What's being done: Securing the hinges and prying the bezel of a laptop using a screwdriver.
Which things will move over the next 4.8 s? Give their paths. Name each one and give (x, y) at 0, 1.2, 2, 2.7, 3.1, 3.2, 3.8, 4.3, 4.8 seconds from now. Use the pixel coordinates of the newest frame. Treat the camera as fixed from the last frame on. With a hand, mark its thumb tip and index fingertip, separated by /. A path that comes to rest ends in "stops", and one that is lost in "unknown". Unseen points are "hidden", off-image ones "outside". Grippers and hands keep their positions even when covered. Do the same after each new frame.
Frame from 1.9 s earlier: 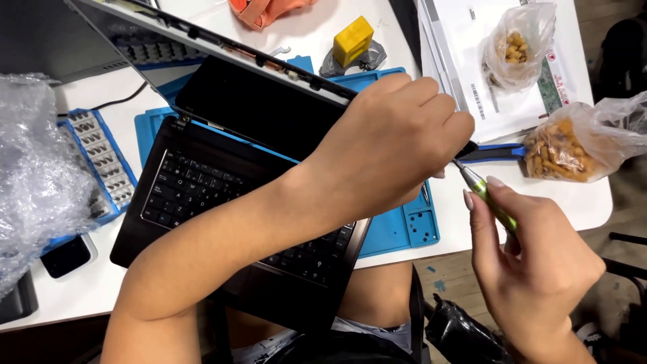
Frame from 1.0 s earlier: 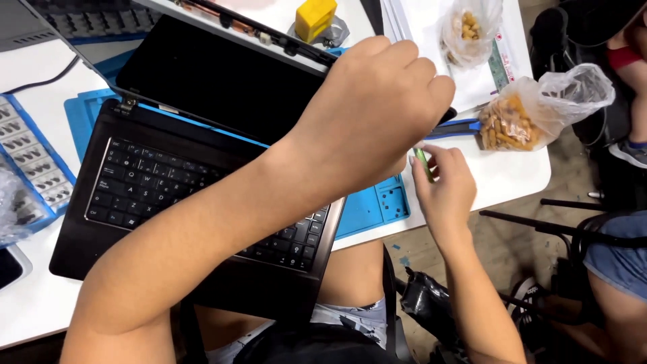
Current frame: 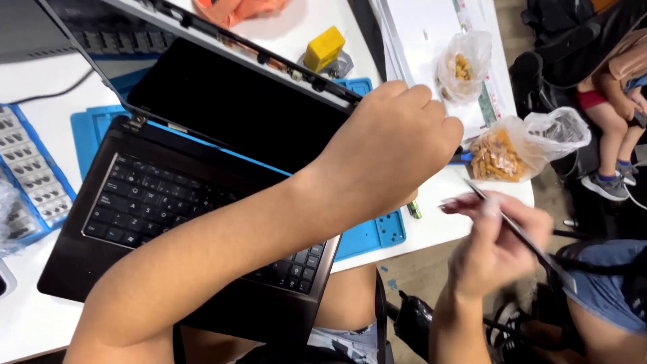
black metal tweezers: (522, 237) (505, 235) (479, 227) (509, 306) (475, 331) (476, 335) (478, 346) (438, 315) (428, 297)
black laptop with exposed screen frame: (210, 164) (224, 166) (250, 172) stops
left hand: (406, 141)/(424, 154) (396, 139)/(421, 154) (499, 249)/(506, 246) (465, 290)/(455, 271) (447, 298)/(442, 282) (448, 302)/(444, 285) (451, 312)/(449, 298) (457, 323)/(448, 283) (438, 278)/(432, 282)
right hand: (493, 201)/(500, 204) (495, 217)/(494, 221) (477, 223)/(466, 232) (486, 290)/(499, 286) (449, 315)/(467, 313) (445, 314)/(464, 314) (438, 322)/(465, 320) (414, 301)/(445, 307) (395, 273)/(426, 284)

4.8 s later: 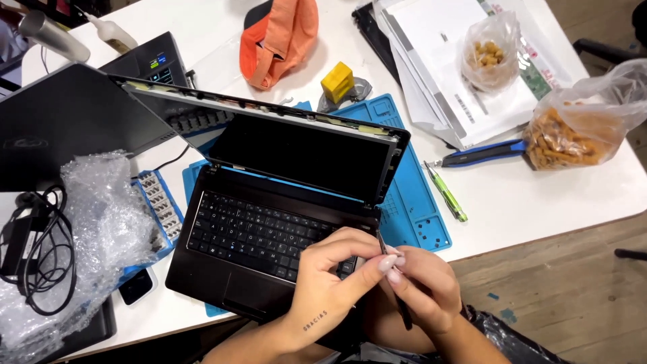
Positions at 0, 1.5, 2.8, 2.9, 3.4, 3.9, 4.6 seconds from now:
green precision screwdriver: (446, 192) (464, 182) (470, 166) (471, 166) (461, 160) (457, 161) (456, 165)
black metal tweezers: (395, 282) (392, 152) (380, 155) (380, 155) (356, 161) (381, 124) (384, 129)
black laptop with exposed screen frame: (287, 195) (287, 195) (287, 195) (287, 195) (287, 195) (274, 189) (274, 186)
left hand: (391, 260)/(390, 266) (391, 158)/(385, 167) (384, 158)/(376, 162) (384, 157)/(376, 162) (350, 168)/(355, 166) (386, 117)/(351, 134) (340, 119)/(348, 138)
right hand: (379, 265)/(395, 270) (464, 201)/(472, 174) (475, 179)/(486, 164) (476, 175)/(485, 160) (470, 165)/(476, 152) (465, 161)/(470, 148) (462, 169)/(466, 157)

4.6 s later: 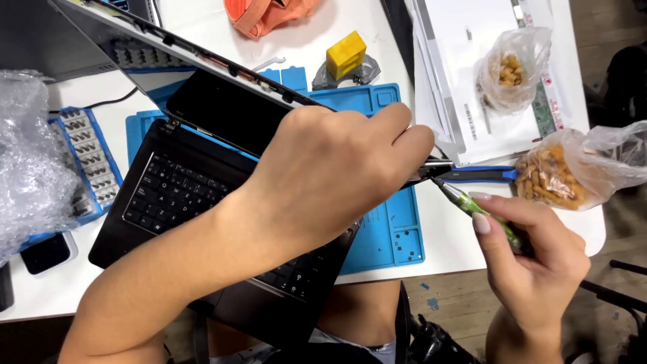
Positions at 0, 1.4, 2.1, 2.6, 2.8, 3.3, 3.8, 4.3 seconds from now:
black metal tweezers: (425, 166) (434, 177) (433, 180) (429, 180) (428, 180) (423, 184) (418, 189) (414, 187)
left hand: (367, 134)/(377, 166) (373, 132)/(385, 173) (374, 136)/(383, 175) (370, 134)/(380, 176) (372, 135)/(380, 174) (361, 137)/(375, 178) stops
right hand: (481, 215)/(488, 203) (474, 223)/(485, 214) (478, 222)/(489, 213) (479, 222)/(487, 215) (478, 222)/(486, 215) (463, 219)/(482, 210) (475, 218)/(471, 207) (464, 223)/(465, 207)

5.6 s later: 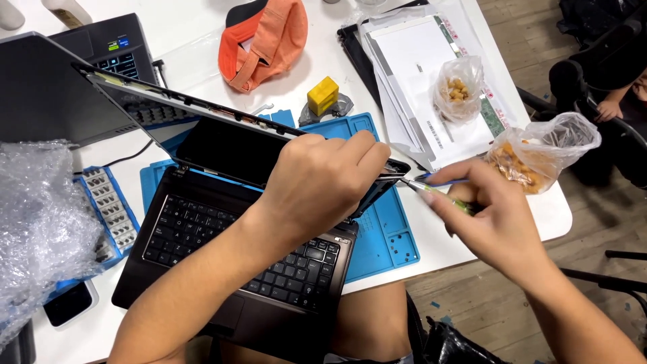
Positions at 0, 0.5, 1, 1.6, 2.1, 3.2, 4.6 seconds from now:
green precision screwdriver: (441, 197) (439, 192) (440, 194) (439, 193) (429, 187) (432, 189) (434, 188)
left hand: (361, 145)/(362, 171) (362, 146)/(362, 173) (354, 145)/(360, 169) (360, 143)/(363, 166) (361, 144)/(364, 164) (380, 144)/(366, 167) (375, 148)/(369, 176)
right hand: (426, 196)/(434, 185) (429, 197)/(431, 183) (430, 200)/(427, 183) (428, 200)/(428, 177) (444, 182)/(430, 171) (445, 190)/(435, 177) (440, 192)/(440, 180)

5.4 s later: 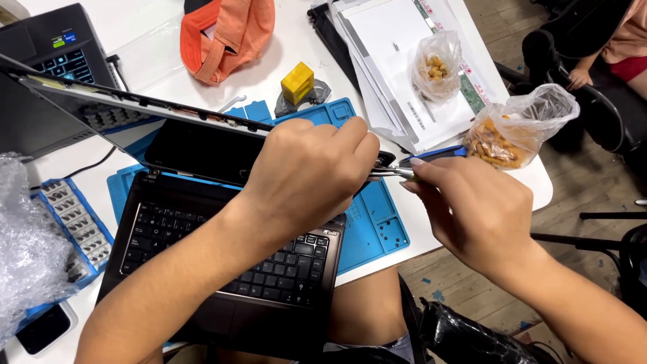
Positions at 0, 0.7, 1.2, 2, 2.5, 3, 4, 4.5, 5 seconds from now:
green precision screwdriver: (414, 174) (428, 184) (414, 181) (429, 179) (433, 177) (426, 181) (433, 176) (446, 178) (446, 175)
black metal tweezers: (375, 172) (374, 173) (372, 177) (378, 173) (375, 173) (379, 180) (386, 174) (381, 176) (390, 180)
black laptop with exposed screen frame: (236, 199) (236, 194) (237, 193) (245, 203) (269, 200) (264, 194) (218, 203) (208, 204) (209, 202)
left hand: (346, 144)/(349, 165) (335, 143)/(345, 168) (336, 147)/(344, 171) (361, 145)/(361, 158) (348, 136)/(355, 164) (397, 150)/(359, 167) (337, 140)/(352, 175) (345, 133)/(355, 160) (347, 142)/(359, 171)
right hand: (411, 179)/(418, 167) (412, 193)/(420, 184) (404, 188)/(404, 193) (423, 179)/(411, 178) (445, 188)/(442, 168) (429, 180)/(418, 208) (431, 175)/(415, 188) (427, 183)/(437, 167) (432, 180)/(437, 165)

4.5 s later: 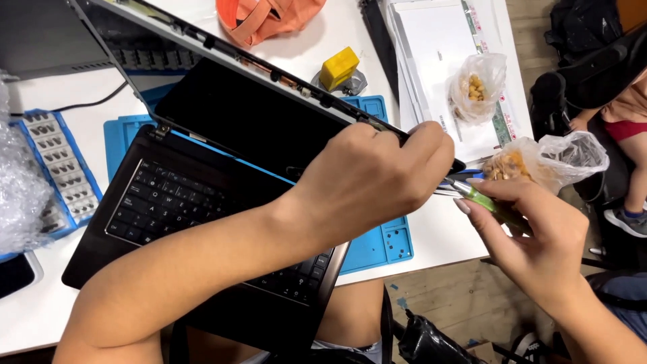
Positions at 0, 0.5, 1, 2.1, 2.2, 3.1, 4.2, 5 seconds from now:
green precision screwdriver: (488, 203) (487, 199) (483, 195) (471, 195) (470, 195) (477, 201) (456, 198) (472, 244)
black metal tweezers: (439, 190) (448, 196) (428, 207) (427, 207) (429, 208) (450, 177) (420, 199) (369, 294)
black laptop with exposed screen frame: (241, 180) (240, 178) (248, 172) (267, 171) (270, 172) (234, 180) (257, 184) (264, 187)
left hand: (410, 135)/(412, 166) (409, 145)/(412, 179) (430, 151)/(444, 131) (448, 158)/(420, 154) (454, 162)/(421, 154) (384, 138)/(395, 173) (446, 159)/(404, 176) (413, 298)/(408, 261)
right hand: (465, 203)/(480, 190) (472, 201)/(479, 187) (465, 197)/(474, 186) (460, 200)/(475, 180) (463, 201)/(470, 186) (464, 206)/(460, 188) (457, 199)/(435, 192) (452, 243)/(444, 238)

